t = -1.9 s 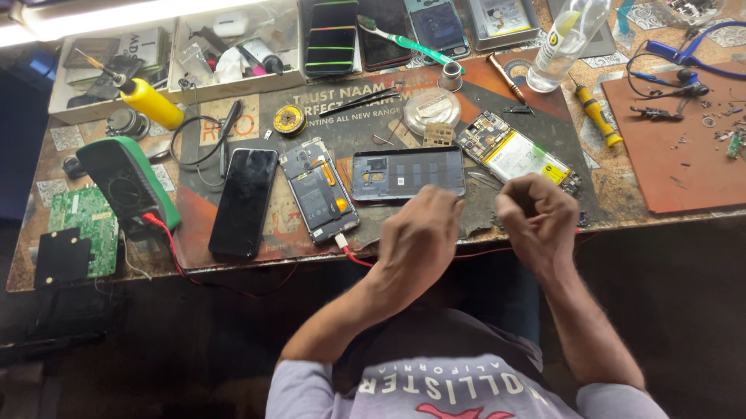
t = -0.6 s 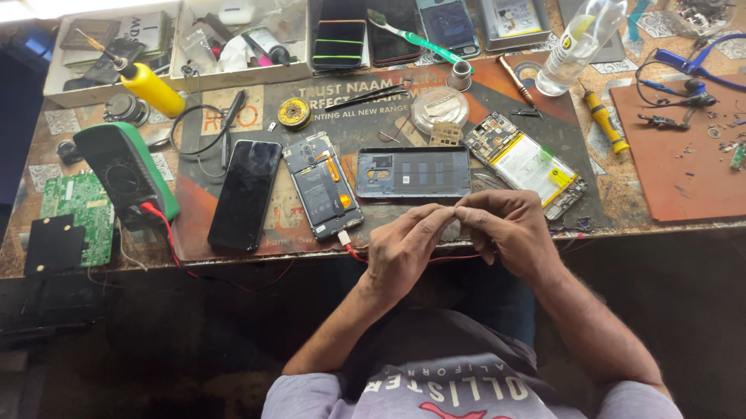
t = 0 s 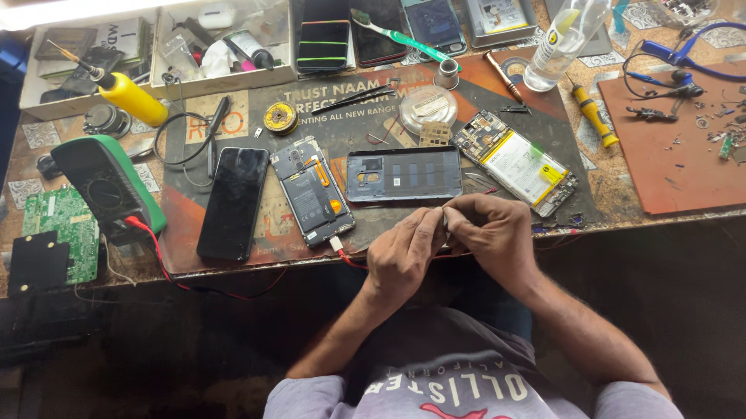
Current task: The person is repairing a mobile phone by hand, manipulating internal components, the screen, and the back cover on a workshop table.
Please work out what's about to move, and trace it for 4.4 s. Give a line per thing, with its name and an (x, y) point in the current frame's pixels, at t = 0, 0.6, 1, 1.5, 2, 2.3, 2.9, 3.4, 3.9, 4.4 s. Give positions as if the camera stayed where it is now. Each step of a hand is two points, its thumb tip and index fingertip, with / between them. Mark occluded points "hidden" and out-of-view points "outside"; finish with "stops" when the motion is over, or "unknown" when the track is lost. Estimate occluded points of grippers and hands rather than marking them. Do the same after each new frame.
left hand: (440, 227)/(435, 207) (442, 219)/(434, 210) (437, 218)/(432, 207) (432, 214)/(432, 208) (428, 219)/(427, 206) (432, 220)/(430, 206) (432, 228)/(429, 207) (434, 229)/(421, 211) (431, 233)/(435, 213) (425, 225)/(427, 212)

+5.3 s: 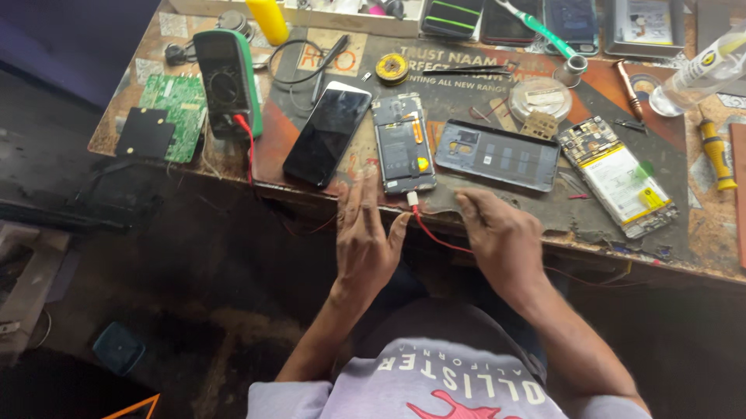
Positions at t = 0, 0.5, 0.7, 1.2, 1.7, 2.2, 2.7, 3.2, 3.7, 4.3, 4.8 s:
opened smartphone with dark battery: (403, 143) (403, 143) (412, 165) (422, 174) (447, 197) (474, 198) (477, 198) stops
red charging cable with white plug: (436, 239) (436, 239) (451, 251) (547, 276) (513, 263) (547, 243) (542, 251) (540, 247) (540, 244) (525, 242) (514, 241)
left hand: (409, 215)/(369, 176) (408, 223)/(372, 187) (405, 230)/(378, 205) (409, 235)/(389, 215) (409, 194)/(422, 164) (433, 190)/(438, 166) (442, 189)/(438, 157) stops
right hand: (460, 201)/(463, 192) (440, 210)/(441, 212) (456, 208)/(444, 211) (459, 217)/(445, 215) (514, 214)/(499, 222) (558, 181)/(559, 178) (488, 179)/(486, 167) (479, 178)/(478, 167) (481, 175)/(479, 169) (467, 186)/(468, 176) (474, 181)/(468, 178)

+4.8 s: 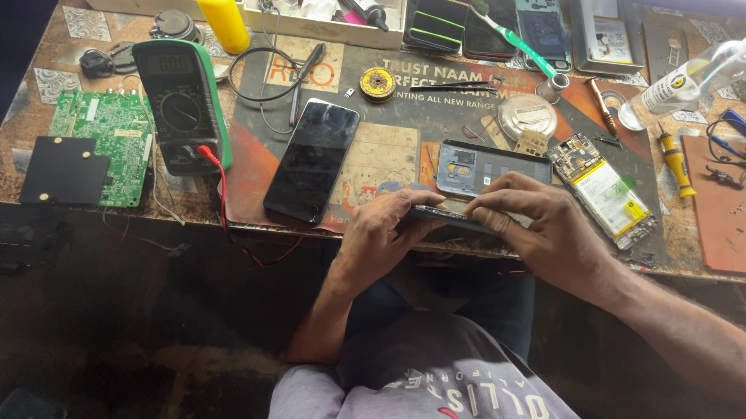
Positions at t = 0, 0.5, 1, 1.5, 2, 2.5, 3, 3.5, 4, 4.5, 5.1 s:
red charging cable with white plug: (513, 272) (513, 272) (537, 275) (538, 274) (539, 276) (538, 278) (536, 278) (535, 279) (527, 281) stops

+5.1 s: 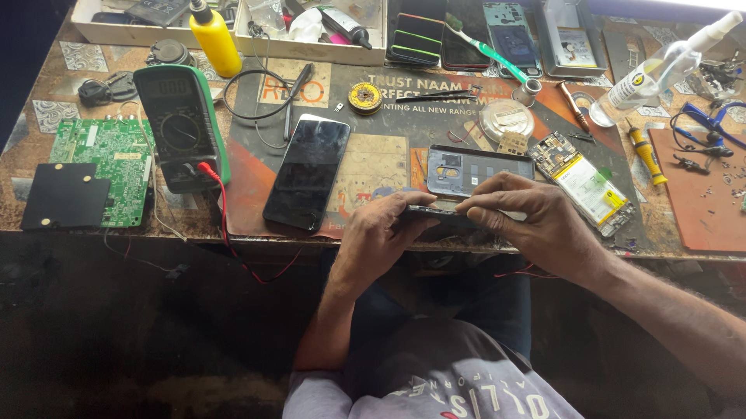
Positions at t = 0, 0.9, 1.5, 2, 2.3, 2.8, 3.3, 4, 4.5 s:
opened smartphone with dark battery: (462, 220) (460, 218) (457, 218) (457, 220) (457, 220) (464, 222) (455, 248) (392, 329) (399, 328)
red charging cable with white plug: (521, 271) hidden hidden hidden hidden hidden hidden (507, 302) (480, 308)
left hand: (433, 224)/(429, 196) (433, 223)/(430, 196) (432, 224)/(429, 198) (431, 225)/(428, 198) (432, 225)/(428, 198) (435, 226)/(431, 197) (402, 295)/(353, 263) (413, 338)/(367, 298) (411, 336)/(369, 298)
right hand: (474, 219)/(461, 210) (471, 227)/(463, 210) (469, 228)/(465, 207) (470, 233)/(464, 210) (468, 232)/(467, 208) (497, 240)/(491, 210) (503, 266)/(500, 240) (430, 343)/(422, 322) (499, 251)/(490, 244)

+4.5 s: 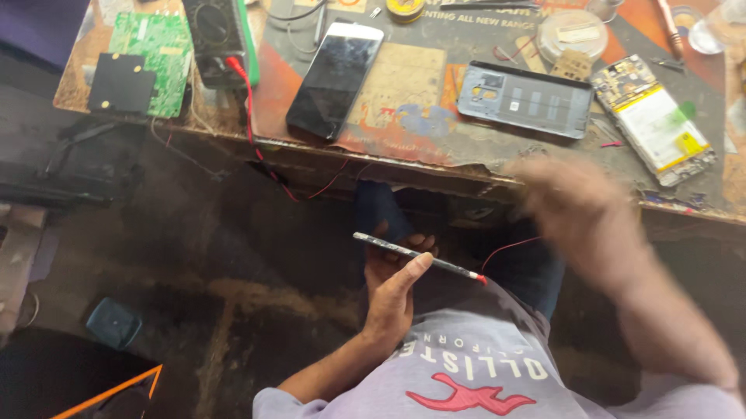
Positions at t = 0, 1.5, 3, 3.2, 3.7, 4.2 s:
dark phone back cover: (523, 100) (523, 100) (509, 159) (500, 222) (472, 262) (452, 252)
red charging cable with white plug: (501, 249) (530, 245) (522, 252) (495, 289) (551, 244) (541, 246)
left hand: (424, 262)/(391, 223) (426, 262)/(392, 223) (428, 264)/(402, 221) (423, 270)/(392, 214) (429, 282)/(400, 231) (440, 275)/(396, 218)
right hand: (528, 184)/(520, 174) (554, 79)/(554, 74) (534, 160)/(531, 157) (531, 228)/(521, 220) (494, 270)/(476, 253) (476, 253)/(451, 235)

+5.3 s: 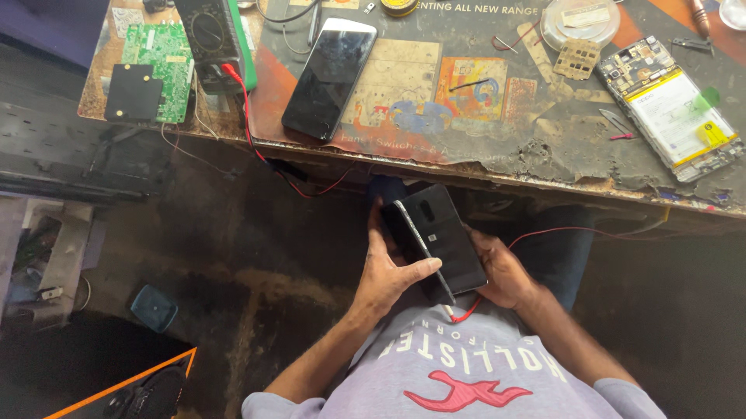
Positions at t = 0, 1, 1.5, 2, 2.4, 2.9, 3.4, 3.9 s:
opened smartphone with dark battery: (420, 253) (431, 258) (426, 258) (429, 258) (432, 259) stops
dark phone back cover: (446, 241) (446, 255) (447, 254) (453, 254) (457, 256) (453, 261) (447, 259) (444, 259)
left hand: (434, 265)/(378, 200) (445, 265)/(386, 206) (427, 251)/(386, 207) (400, 235)/(394, 206) (399, 236)/(397, 210) (400, 238)/(400, 213) (439, 255)/(401, 207) (449, 264)/(408, 210)
right hand: (476, 233)/(444, 224) (456, 259)/(433, 251) (456, 262)/(432, 235) (460, 259)/(437, 233) (463, 260)/(438, 235) (458, 267)/(436, 238) (452, 270)/(437, 230) (452, 276)/(442, 233)

